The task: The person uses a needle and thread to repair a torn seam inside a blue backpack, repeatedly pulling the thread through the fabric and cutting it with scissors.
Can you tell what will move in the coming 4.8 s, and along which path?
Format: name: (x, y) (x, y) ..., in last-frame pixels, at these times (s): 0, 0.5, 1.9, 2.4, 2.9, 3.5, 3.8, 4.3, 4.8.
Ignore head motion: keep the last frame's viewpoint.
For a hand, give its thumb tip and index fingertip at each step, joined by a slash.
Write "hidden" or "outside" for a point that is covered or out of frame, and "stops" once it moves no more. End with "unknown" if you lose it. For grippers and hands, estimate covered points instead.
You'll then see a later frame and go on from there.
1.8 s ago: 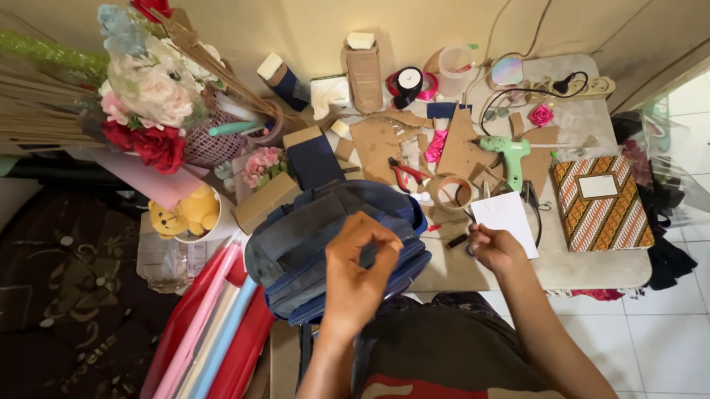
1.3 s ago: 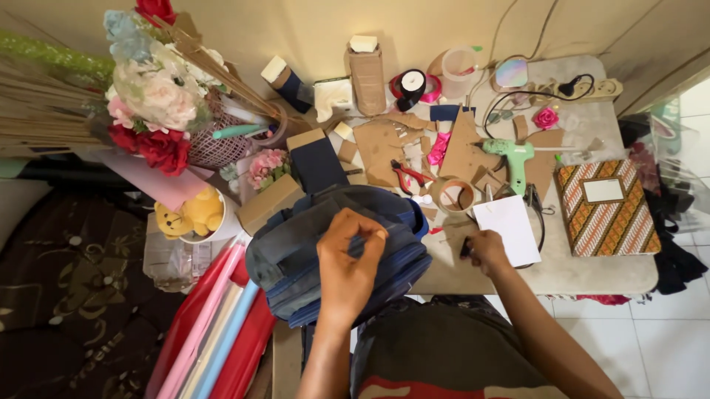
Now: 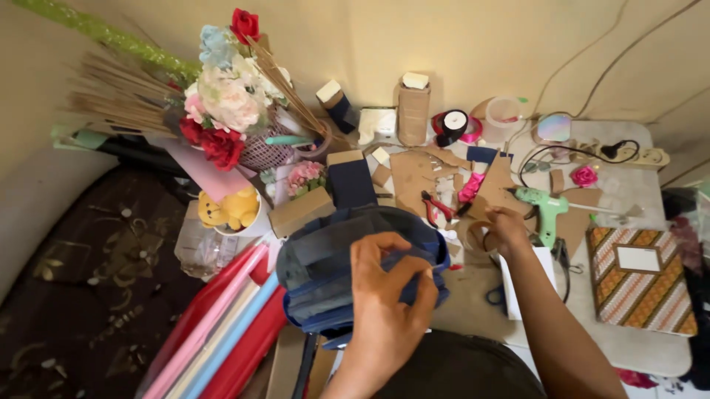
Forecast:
blue-handled scissors: (498, 290) (498, 290) (498, 290) (498, 290) (498, 290) (498, 290) (498, 290) (493, 275) (500, 279)
sewing needle with thread: (435, 268) (494, 282) hidden hidden hidden (468, 207) (469, 211) stops
white paper pad: (532, 282) (532, 282) (532, 282) (532, 282) (532, 282) (528, 270) (531, 265) (544, 268) (544, 268)
left hand: (426, 276)/(427, 265) (484, 293)/(485, 283) outside outside (485, 215)/(465, 198) (470, 206)/(465, 208) (469, 210)/(466, 212) (464, 215)/(462, 216) (470, 217)/(462, 216)
right hand: (485, 212)/(483, 212) (460, 226)/(457, 224) (482, 180)/(479, 175) (483, 171)/(481, 171) (483, 187)/(477, 188) (491, 273)/(492, 248) (520, 275)/(522, 238) (488, 298)/(500, 301) (508, 291)/(512, 303)

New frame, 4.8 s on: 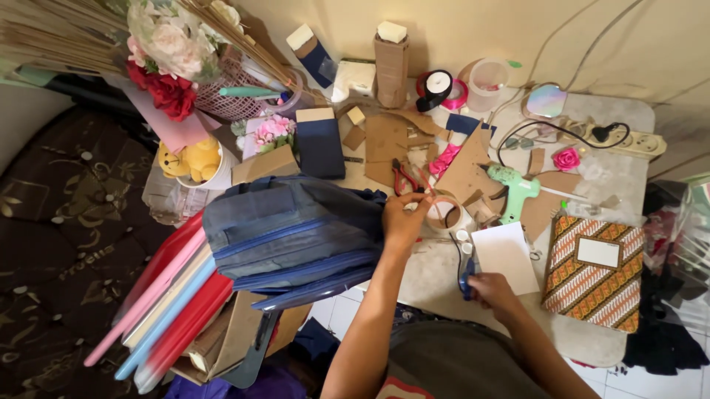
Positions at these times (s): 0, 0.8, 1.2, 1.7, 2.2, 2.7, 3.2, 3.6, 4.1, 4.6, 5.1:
blue-handled scissors: (465, 266) (462, 259) (462, 257) (468, 266) (467, 282) (438, 288) (385, 299) stops
sewing needle with thread: (430, 198) (438, 205) (437, 207) (439, 218) (433, 266) (367, 320) (314, 357) (291, 353) (282, 363) (283, 367) (278, 379)
left hand: (431, 200)/(425, 197) (440, 208)/(434, 204) (438, 210)/(431, 204) (438, 221)/(435, 218) (429, 269)/(427, 261) (362, 326)/(365, 315) (299, 362)/(306, 358) (267, 374)/(271, 363) (253, 374)/(255, 370) (250, 376)/(252, 370) (252, 389)/(250, 383)
right hand: (468, 279)/(470, 291) (480, 279)/(466, 294) (466, 276)/(469, 290) (464, 288)/(486, 291) (479, 285)/(479, 285) (382, 332)/(371, 315) (331, 364)/(326, 355) (311, 358)/(307, 348) (303, 366)/(303, 368) (315, 365)/(320, 371) (306, 383)/(307, 380)

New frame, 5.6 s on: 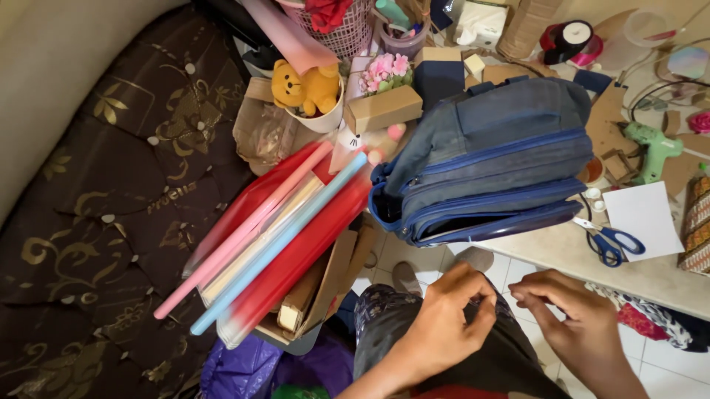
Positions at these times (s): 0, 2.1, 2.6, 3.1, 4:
sewing needle with thread: (505, 292) hidden hidden hidden (511, 227)
left hand: (492, 305)/(488, 300) (342, 225)/(336, 214) (453, 229)/(448, 221) (431, 229)/(421, 205) (486, 214)/(496, 192)

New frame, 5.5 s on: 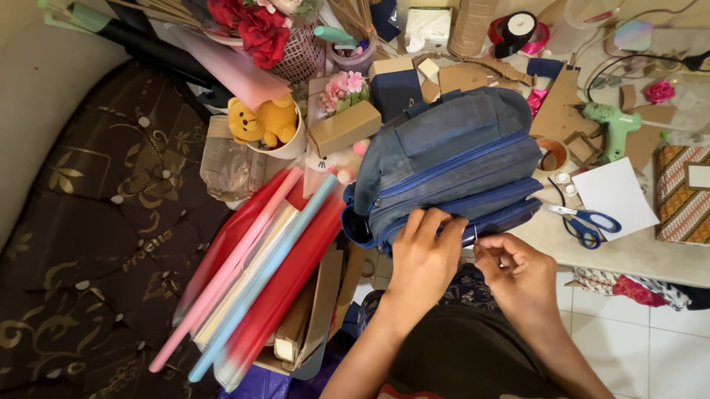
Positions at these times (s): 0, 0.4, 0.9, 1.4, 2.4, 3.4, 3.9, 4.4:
sewing needle with thread: (476, 234) (478, 232) (477, 232) (475, 227) (469, 221) hidden hidden hidden
left hand: (456, 233)/(464, 221) (461, 231)/(465, 224) (460, 232)/(464, 224) (460, 231)/(463, 224) (454, 239)/(463, 226) (515, 274)/(526, 268) (373, 232)/(377, 225) (429, 273)/(418, 274)
right hand: (479, 254)/(477, 246) (481, 251)/(476, 245) (480, 249)/(475, 244) (480, 241)/(480, 235) (477, 225)/(472, 221) unknown

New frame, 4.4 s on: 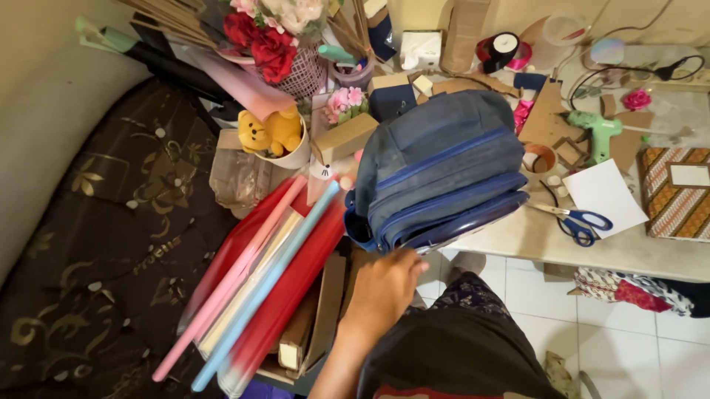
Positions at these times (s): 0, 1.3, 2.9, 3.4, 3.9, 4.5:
blue backpack: (438, 173) (435, 179) (446, 176) (467, 174) (462, 172) (450, 168)
sewing needle with thread: hidden (469, 234) hidden hidden hidden (501, 245)
left hand: (423, 265)/(413, 267) (448, 238)/(434, 231) (453, 237)/(444, 223) (444, 220)/(442, 211) (459, 229)/(460, 225) (462, 221)/(462, 218)
right hand: (682, 223)/(678, 217) (478, 246)/(473, 240) (600, 220)/(592, 218) unknown

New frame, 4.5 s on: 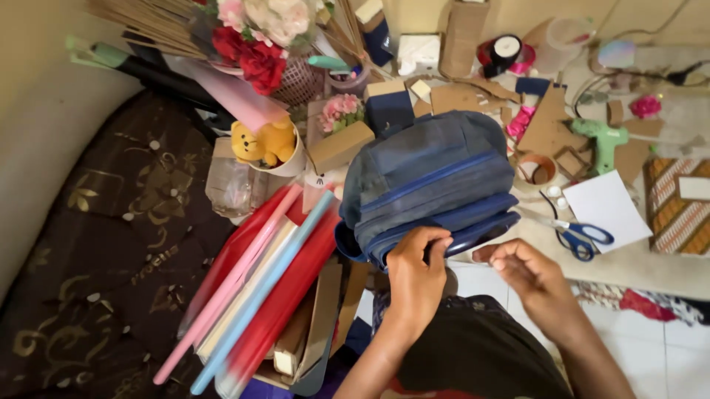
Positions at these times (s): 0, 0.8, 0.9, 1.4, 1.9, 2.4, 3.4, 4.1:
sewing needle with thread: (486, 262) (510, 247) (508, 247) (525, 262) (494, 265) (468, 267) (461, 261) (457, 257)
left hand: (442, 240)/(442, 237) (435, 265)/(435, 249) (434, 262)/(435, 246) (442, 252)/(437, 241) (445, 257)/(441, 252) (449, 258)/(446, 248) (440, 263)/(439, 251) (438, 257)/(438, 252)
right hand: (496, 268)/(489, 264) (524, 250)/(515, 254) (522, 252)/(513, 254) (517, 269)/(511, 266) (551, 261)/(545, 262) (491, 274)/(484, 266) (473, 267)/(465, 263) (471, 272)/(462, 265)

